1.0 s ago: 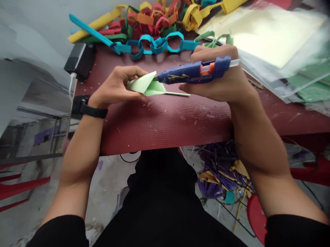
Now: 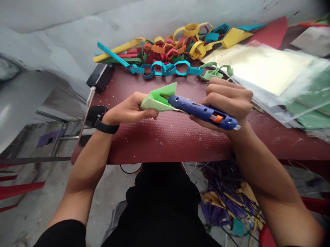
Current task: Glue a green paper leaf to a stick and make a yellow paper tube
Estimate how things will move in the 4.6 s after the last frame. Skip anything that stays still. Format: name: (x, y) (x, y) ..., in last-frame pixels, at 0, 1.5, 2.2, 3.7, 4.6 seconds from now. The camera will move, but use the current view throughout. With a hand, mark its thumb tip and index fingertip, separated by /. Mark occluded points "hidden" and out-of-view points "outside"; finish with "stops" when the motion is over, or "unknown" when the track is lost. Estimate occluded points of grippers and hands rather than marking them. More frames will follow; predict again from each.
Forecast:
folded light green paper leaf: (159, 99) (158, 98) (157, 97) (158, 109) (138, 75)
blue hot glue gun: (204, 113) (200, 112) (209, 105) (197, 111) (199, 113)
left hand: (160, 119)/(155, 118) (162, 116)/(153, 114) (158, 114)/(152, 116) (158, 126)/(159, 108) (145, 90)/(140, 75)
right hand: (192, 119)/(205, 113) (185, 121)/(203, 111) (194, 107)/(213, 106) (192, 117)/(212, 115) (201, 124)/(200, 101)

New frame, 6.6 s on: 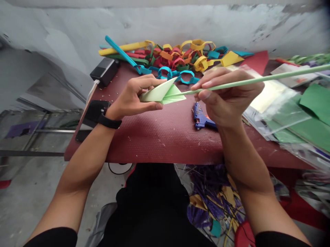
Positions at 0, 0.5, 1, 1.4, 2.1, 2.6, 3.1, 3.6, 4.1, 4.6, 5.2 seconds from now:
folded light green paper leaf: (163, 93) (165, 87) (168, 92) (168, 95) (161, 92) (174, 118) (173, 119) (169, 113) (165, 103) (164, 98) (163, 91)
thin light green stick: (253, 81) (255, 83) (256, 80) (252, 70) (211, 25) (175, 51) (167, 64) (154, 61) (134, 50) (124, 47) (112, 20)
left hand: (166, 111)/(167, 90) (165, 90)/(166, 90) (171, 95)/(163, 99) (173, 98)/(162, 104) (176, 88)/(171, 94) (183, 99)/(177, 105) (182, 104)/(175, 107) (175, 95)/(168, 97) (162, 83)/(156, 87) (162, 85)/(157, 85) (153, 74)/(151, 76)
right hand: (196, 93)/(200, 91) (192, 95)/(197, 92) (190, 95)/(192, 92) (195, 91)/(192, 85) (183, 82)/(179, 89) (171, 88)/(177, 101) (167, 93)/(170, 101) (165, 93)/(170, 100) (161, 103)/(165, 106) (163, 101)/(166, 105) (163, 101)/(169, 103)

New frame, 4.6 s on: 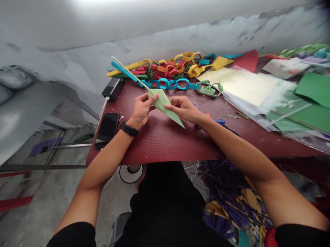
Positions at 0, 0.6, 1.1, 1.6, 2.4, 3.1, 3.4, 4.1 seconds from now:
folded light green paper leaf: (164, 104) (162, 99) (164, 96) (164, 95) (163, 98) (166, 104) (169, 103) (187, 90)
thin light green stick: (130, 73) (122, 59) (106, 60) (107, 61) (120, 63) (125, 77) (128, 78) (153, 89)
left hand: (162, 95)/(157, 95) (153, 88)/(152, 89) (155, 89)/(152, 90) (157, 86)/(151, 90) (166, 99)/(161, 93) (167, 95)/(163, 98) (165, 93)/(160, 98) (149, 83)/(145, 86)
right hand: (163, 107)/(167, 110) (163, 107)/(169, 108) (167, 104)/(171, 106) (169, 102)/(171, 106) (166, 109)/(172, 108) (167, 108)/(173, 108) (170, 105)/(178, 106) (195, 86)/(193, 87)

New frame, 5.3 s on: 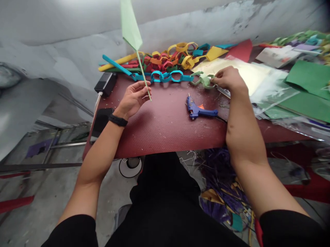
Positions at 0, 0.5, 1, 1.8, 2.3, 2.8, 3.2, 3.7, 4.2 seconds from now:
folded light green paper leaf: (130, 24) (110, 33) (111, 33) (126, 32) (141, 33) (142, 38) (131, 42) (132, 46) (130, 59)
thin light green stick: (144, 75) (139, 76) (137, 72) (146, 77) (153, 82) (155, 86) (150, 85) (150, 84) (147, 85)
light green paper chain: (204, 80) (170, 90) (159, 101) (157, 102) (157, 99) (160, 96) (159, 94) (158, 91) (156, 93)
left hand: (152, 88)/(150, 84) (151, 87)/(148, 84) (149, 81)/(146, 81) (154, 92)/(153, 90) (156, 96)/(156, 97) (164, 100)/(161, 98) (160, 95)/(157, 95) (156, 93)/(154, 90) (158, 91)/(150, 96)
right hand: (212, 80)/(214, 80) (167, 90)/(172, 80) (159, 104)/(159, 100) (161, 107)/(155, 109) (158, 102)/(158, 101) (158, 96)/(163, 95) (160, 99)/(157, 95) (159, 104)/(154, 104) (160, 104)/(155, 105)

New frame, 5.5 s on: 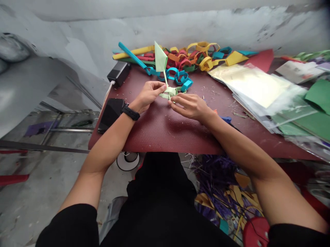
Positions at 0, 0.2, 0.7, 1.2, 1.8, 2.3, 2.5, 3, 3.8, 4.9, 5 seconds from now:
folded light green paper leaf: (160, 58) (161, 52) (156, 48) (154, 55) (151, 49) (157, 61) (157, 59) (151, 52) (154, 41) (161, 40) (162, 42)
left hand: (173, 86)/(167, 90) (173, 86)/(168, 89) (176, 91)/(171, 89) (173, 89)/(171, 89) (176, 91)/(169, 87) (176, 91)/(166, 92) (177, 90)/(167, 92) (177, 93)/(170, 87) (178, 95)/(170, 88) (171, 100)/(170, 91) (170, 100)/(171, 91)
right hand: (173, 104)/(169, 107) (173, 104)/(168, 105) (174, 99)/(170, 100) (174, 99)/(169, 98) (176, 100)/(169, 98) (177, 100)/(171, 101) (176, 100)/(171, 101) (175, 100)/(172, 103) (173, 101)/(169, 101) (171, 104)/(170, 103) (171, 104)/(170, 104)

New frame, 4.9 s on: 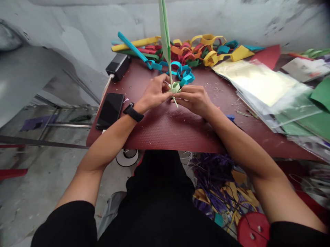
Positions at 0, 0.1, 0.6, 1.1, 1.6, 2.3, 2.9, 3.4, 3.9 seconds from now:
folded light green paper leaf: (164, 29) (166, 31) (167, 32) (170, 35) (129, 33) (125, 58) (123, 62) (145, 37) (163, 37)
thin light green stick: (172, 82) (172, 82) (172, 80) (173, 80) (167, 81) (162, 79) (161, 78) (168, 82) (172, 81)
light green paper chain: (175, 88) (175, 88) (176, 88) (175, 87) (175, 88) (175, 86) (176, 89) (174, 92) (176, 95)
left hand: (173, 96)/(173, 86) (172, 97)/(173, 87) (173, 96)/(173, 86) (174, 96)/(173, 87) (176, 91)/(173, 83) (177, 84)/(168, 80) (176, 86)/(167, 80) (184, 91)/(172, 85) (176, 94)/(178, 85)
right hand: (173, 100)/(171, 99) (173, 101)/(172, 100) (173, 101)/(171, 100) (173, 98)/(175, 97) (176, 98)/(173, 97) (175, 93)/(176, 96) (174, 95)/(173, 95) (173, 99)/(173, 100) (170, 98)/(180, 100)

